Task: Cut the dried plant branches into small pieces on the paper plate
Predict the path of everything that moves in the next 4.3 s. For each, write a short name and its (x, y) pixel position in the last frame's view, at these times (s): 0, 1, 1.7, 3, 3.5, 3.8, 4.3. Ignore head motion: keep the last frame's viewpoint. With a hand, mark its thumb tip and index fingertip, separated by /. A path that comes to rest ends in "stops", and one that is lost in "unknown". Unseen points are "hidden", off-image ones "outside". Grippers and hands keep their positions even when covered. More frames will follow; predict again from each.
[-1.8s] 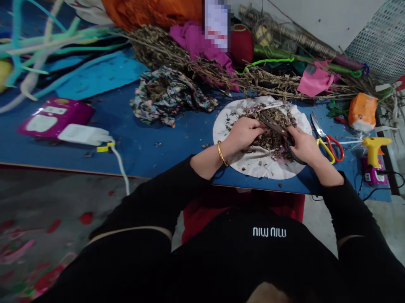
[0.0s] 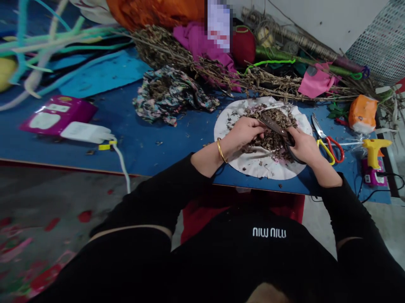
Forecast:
left hand: (266, 129)/(264, 136) (266, 128)/(264, 135) (266, 126)/(263, 134) (264, 126)/(269, 128) (266, 128)/(264, 133) (268, 130)/(264, 133) (269, 130)/(267, 133)

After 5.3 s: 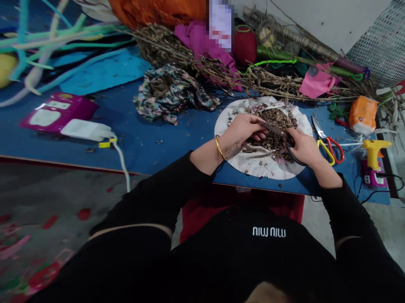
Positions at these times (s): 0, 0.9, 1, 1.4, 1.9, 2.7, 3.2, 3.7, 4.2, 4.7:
left hand: (266, 127)/(268, 129) (267, 132)/(267, 133) (267, 132)/(267, 133) (264, 124)/(269, 125) (264, 126)/(269, 116) (262, 129)/(266, 130) (265, 129)/(265, 134) (267, 125)/(267, 124) (271, 129)/(266, 123) (257, 118)/(260, 117)
right hand: (286, 144)/(284, 133) (286, 144)/(282, 136) (286, 144)/(282, 136) (284, 138)/(289, 125) (280, 144)/(285, 130) (287, 145)/(284, 135) (284, 144)/(284, 132) (284, 143)/(284, 131) (282, 145)/(283, 133) (280, 149)/(288, 128)

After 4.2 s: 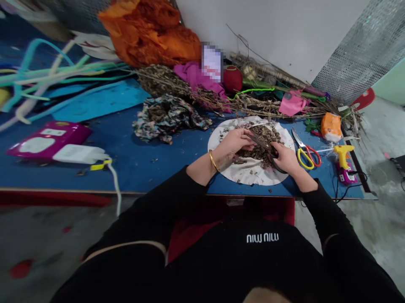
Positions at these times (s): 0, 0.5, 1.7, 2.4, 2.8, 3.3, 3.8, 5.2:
pink fabric piece: (292, 104) (292, 104) (294, 103) (294, 94) stops
left hand: (257, 142)/(253, 137) (245, 134)/(247, 133) (283, 101)/(283, 104) (280, 89)/(282, 83) (253, 133)/(253, 134) (215, 153)/(217, 152) (214, 153)/(216, 155) (255, 108)/(254, 110)
right hand: (269, 155)/(268, 145) (267, 158)/(272, 140) (275, 140)/(273, 140) (275, 141)/(273, 141) (278, 140)/(276, 138) (303, 114)/(299, 112) (300, 111)/(297, 111) (300, 114)/(299, 114)

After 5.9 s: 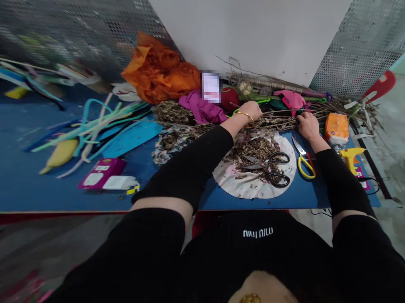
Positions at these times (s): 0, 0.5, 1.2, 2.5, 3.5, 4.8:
long dried branch: hidden (272, 121) (252, 120) (206, 108) (223, 78) (242, 92)
left hand: (260, 116)/(260, 116) (252, 116)/(254, 113) (254, 129)/(253, 127) (153, 95)/(183, 109) (226, 82)/(242, 101) (239, 95)/(239, 94)
right hand: (300, 122)/(296, 118) (296, 113)/(294, 112) (259, 109)/(261, 111) (271, 110)/(269, 105) (263, 49)/(241, 33) (316, 53)/(299, 62)

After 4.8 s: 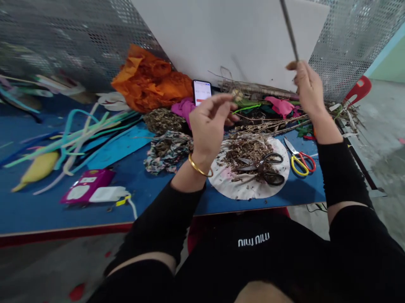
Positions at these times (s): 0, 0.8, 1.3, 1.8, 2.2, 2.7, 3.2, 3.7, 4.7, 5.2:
long dried branch: (235, 97) (194, 144) (194, 149) (196, 149) (200, 148) (185, 161) (186, 169) (198, 149) (205, 165) (204, 165)
dried branch with pods: hidden hidden hidden (268, 125) (234, 78) (227, 138) (222, 132) (226, 109) (238, 145) (238, 148)
left hand: (232, 99)/(232, 99) (220, 140)/(226, 140) (222, 140)/(226, 139) (227, 141)/(231, 142) (235, 144)/(232, 137) (223, 141)/(226, 134) (220, 133)/(227, 134) (234, 105)/(240, 125) (236, 147)/(240, 144) (238, 149)/(240, 145)
right hand: (297, 62)/(284, 70) (308, 84)/(308, 84) (287, 125)/(285, 126) (286, 117)/(285, 119) (276, 95)/(276, 96) (235, 133)/(231, 133) (241, 129)/(240, 130) (227, 97)/(229, 100) (273, 172)/(269, 158) (271, 171)/(266, 155)

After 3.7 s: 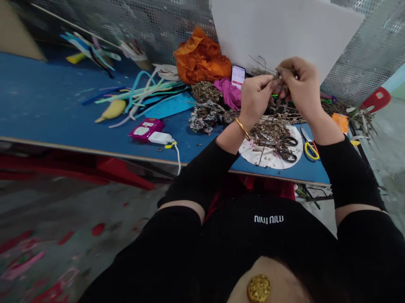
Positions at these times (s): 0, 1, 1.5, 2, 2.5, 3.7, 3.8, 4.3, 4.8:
black metal scissors: (278, 146) (278, 146) (279, 147) (293, 134) (286, 136) (279, 139) stops
long dried branch: (244, 108) (232, 134) (231, 135) (229, 134) (233, 138) (231, 142) stops
dried branch with pods: (272, 80) (260, 123) (260, 126) (262, 125) (263, 127) (263, 131) stops
left hand: (279, 77)/(277, 95) (260, 125)/(262, 124) (261, 126)/(262, 125) (262, 126)/(262, 128) (262, 127)/(264, 128) (261, 132)/(260, 140) stops
right hand: (277, 70)/(277, 73) (286, 152)/(284, 140) (284, 151)/(282, 138) (287, 141)/(288, 132) (281, 141)/(282, 134) (283, 145)/(279, 139) stops

